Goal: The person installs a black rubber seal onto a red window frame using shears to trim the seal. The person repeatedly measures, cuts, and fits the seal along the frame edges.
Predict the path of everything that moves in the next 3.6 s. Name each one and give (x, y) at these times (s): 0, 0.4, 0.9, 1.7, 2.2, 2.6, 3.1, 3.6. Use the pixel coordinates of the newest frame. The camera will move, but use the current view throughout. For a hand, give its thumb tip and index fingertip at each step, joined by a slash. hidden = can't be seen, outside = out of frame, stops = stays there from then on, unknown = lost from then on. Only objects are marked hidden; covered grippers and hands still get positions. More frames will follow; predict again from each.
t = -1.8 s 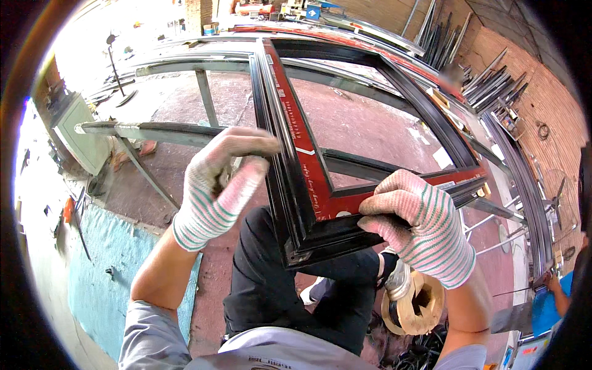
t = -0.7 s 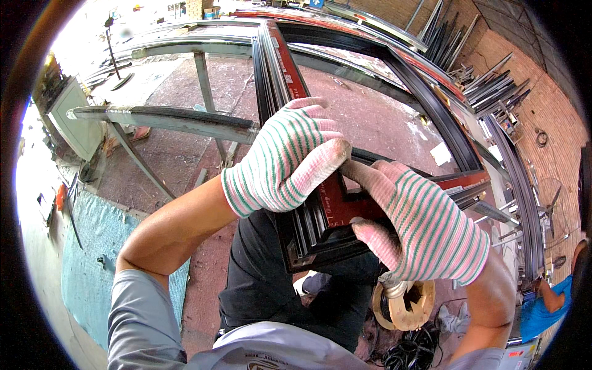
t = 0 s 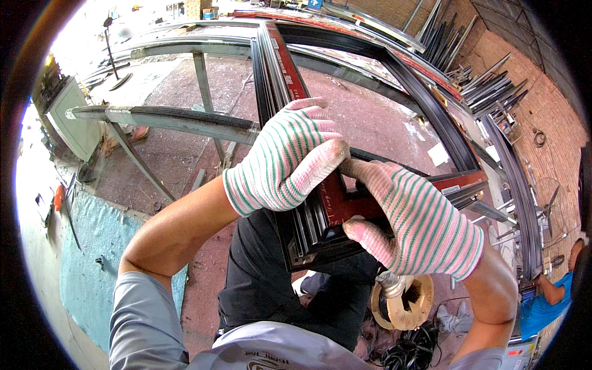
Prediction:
red and black window frame: (356, 209) (358, 210) (364, 211) (368, 208) (382, 205) (414, 197) (407, 182) (336, 154)
black rubber seal strip: (338, 235) (335, 239) (343, 235) (348, 231) (367, 231) (409, 221) (386, 230) (408, 240)
left hand: (340, 153)/(336, 162) (342, 156)/(338, 163) (346, 157)/(341, 164) (329, 229)/(344, 172) (338, 255)/(355, 185) (333, 240)/(351, 190) (299, 212)/(308, 164) (207, 70)/(193, 95)
right hand: (350, 232)/(346, 161) (337, 239)/(346, 162) (355, 243)/(361, 180) (366, 234)/(363, 180) (382, 229)/(380, 178) (437, 235)/(445, 220) (413, 273)/(416, 264) (437, 259)/(445, 238)

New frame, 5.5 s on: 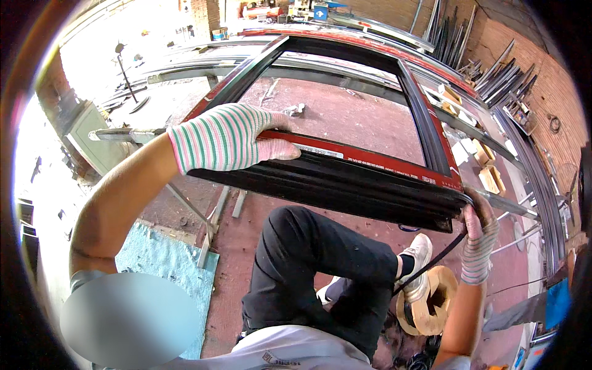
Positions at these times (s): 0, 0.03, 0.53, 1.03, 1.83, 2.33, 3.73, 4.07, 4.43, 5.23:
red and black window frame: (342, 155) (340, 154) (330, 154) (328, 155) (325, 158) (325, 153) (292, 132) (293, 131) (380, 156) (342, 152)
black rubber seal strip: (444, 253) (445, 251) (448, 249) (449, 250) (448, 249) (453, 243) (419, 250) (417, 254) (419, 244) (418, 256)
left hand: (289, 152)/(281, 132) (285, 152)/(278, 132) (263, 149)/(257, 131) (243, 146)/(245, 127) (223, 143)/(229, 125) (212, 139)/(223, 122) (379, 174)/(359, 153) (382, 172)/(365, 155) (390, 173)/(367, 157) (343, 163)/(333, 146)
right hand: (469, 206)/(467, 191) (469, 207)/(467, 191) (470, 206)/(466, 190) (469, 204)/(468, 187) (466, 207)/(469, 192) (467, 205)/(467, 188) (429, 188)/(422, 168) (424, 191)/(422, 173) (415, 187)/(414, 172) (407, 193)/(402, 172)

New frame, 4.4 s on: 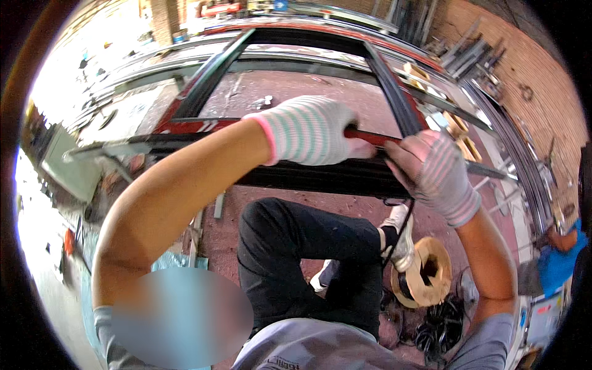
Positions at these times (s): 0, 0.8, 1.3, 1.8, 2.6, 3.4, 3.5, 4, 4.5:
red and black window frame: (356, 137) (321, 137) (317, 138) (318, 136) (301, 137) (356, 150) stops
black rubber seal strip: (407, 217) (408, 228) (406, 226) (405, 222) (405, 218) (459, 169) (466, 166) (442, 177) (445, 178)
left hand: (370, 151)/(345, 139) (323, 147)/(311, 131) (311, 146)/(292, 133) (321, 147)/(306, 132) (278, 141)/(282, 121) (412, 146)/(413, 132) (446, 155)/(442, 143) (465, 186)/(449, 183) (469, 186)/(454, 184)
right hand: (396, 162)/(394, 148) (389, 169)/(382, 149) (387, 166)/(381, 150) (390, 163)/(384, 149) (392, 165)/(383, 148) (473, 180)/(477, 157) (477, 177)/(482, 156) (437, 221)/(443, 211) (393, 197)/(390, 189)

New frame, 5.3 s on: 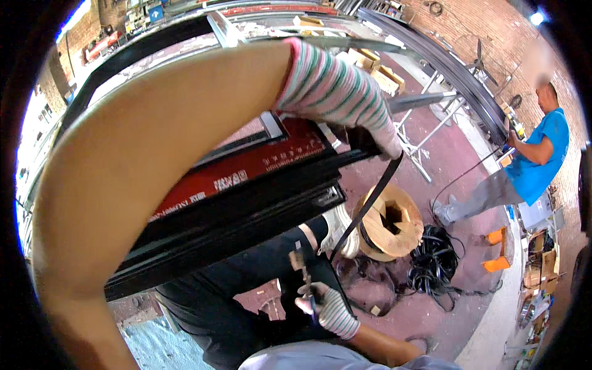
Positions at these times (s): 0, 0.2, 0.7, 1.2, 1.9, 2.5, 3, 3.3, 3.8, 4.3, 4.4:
black rubber seal strip: (356, 155) (358, 156) (360, 159) (364, 161) (397, 151) (375, 206) stops
dark-handled shears: (306, 280) (332, 279) (317, 230) (305, 186) (288, 189) (292, 185) (297, 180) (291, 172) (297, 168) (307, 165) (309, 165)
left hand: (411, 156)/(384, 150) (406, 157)/(385, 151) (391, 159)/(365, 153) (387, 165)/(365, 155) (378, 162)/(357, 153) (391, 139)/(370, 137) (279, 231)/(280, 222) (271, 160)/(281, 155) (270, 159)/(285, 156) stops
right hand: (297, 301)/(303, 292) (315, 290)/(318, 283) (294, 197)/(299, 190) (281, 184)/(281, 184) (265, 191)/(272, 188) (265, 186)/(274, 184) (270, 184)/(280, 179) (274, 183)/(281, 179) (304, 173)/(310, 169) (312, 174)/(320, 168) (312, 173)/(319, 169)

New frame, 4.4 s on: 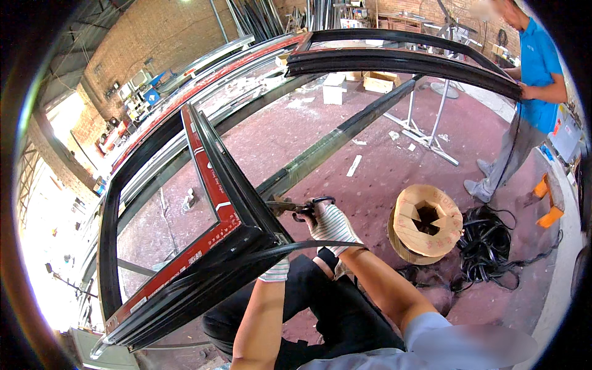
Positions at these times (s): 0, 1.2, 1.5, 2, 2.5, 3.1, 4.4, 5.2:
red and black window frame: (174, 268) (174, 268) (174, 268) (178, 272) (185, 267) (188, 260) (183, 265) (183, 265)
black rubber seal strip: (301, 245) (301, 245) (301, 245) (301, 245) (301, 245) (301, 245) (327, 218) (306, 196)
dark-handled shears: (301, 208) (370, 208) (346, 187) (336, 143) (338, 142) (340, 144) (377, 173) (341, 280)
left hand: (258, 220)/(271, 213) (260, 212)/(273, 206) (262, 203)/(275, 201) (276, 196)/(284, 206) (266, 210)/(275, 215) (225, 255)/(234, 252) (348, 225)/(333, 205) (328, 188)/(324, 183)
right hand: (304, 214)/(310, 209) (365, 220)/(376, 214) (336, 193)/(336, 199) (309, 143)/(320, 151) (312, 141)/(324, 146) (311, 139)/(321, 148) (343, 188)/(340, 186) (334, 296)/(332, 304)

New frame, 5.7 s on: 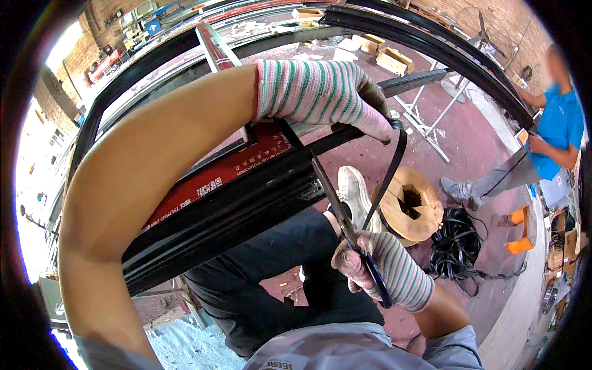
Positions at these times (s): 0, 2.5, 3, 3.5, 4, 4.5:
black rubber seal strip: (333, 141) (293, 336) (388, 340) (331, 322) (352, 299) (337, 301)
dark-handled shears: (350, 233) (379, 268) (391, 291) (391, 309) (394, 291) (378, 304)
left hand: (389, 138)/(373, 131) (80, 305)/(82, 302) (239, 341)/(238, 331) (273, 352)/(280, 339) (333, 336)/(330, 318) (323, 324)/(322, 320)
right hand: (336, 250)/(344, 261) (372, 252)/(370, 255) (370, 301)/(379, 299) (369, 322)/(375, 311) (367, 307)/(376, 298) (347, 319)/(362, 310)

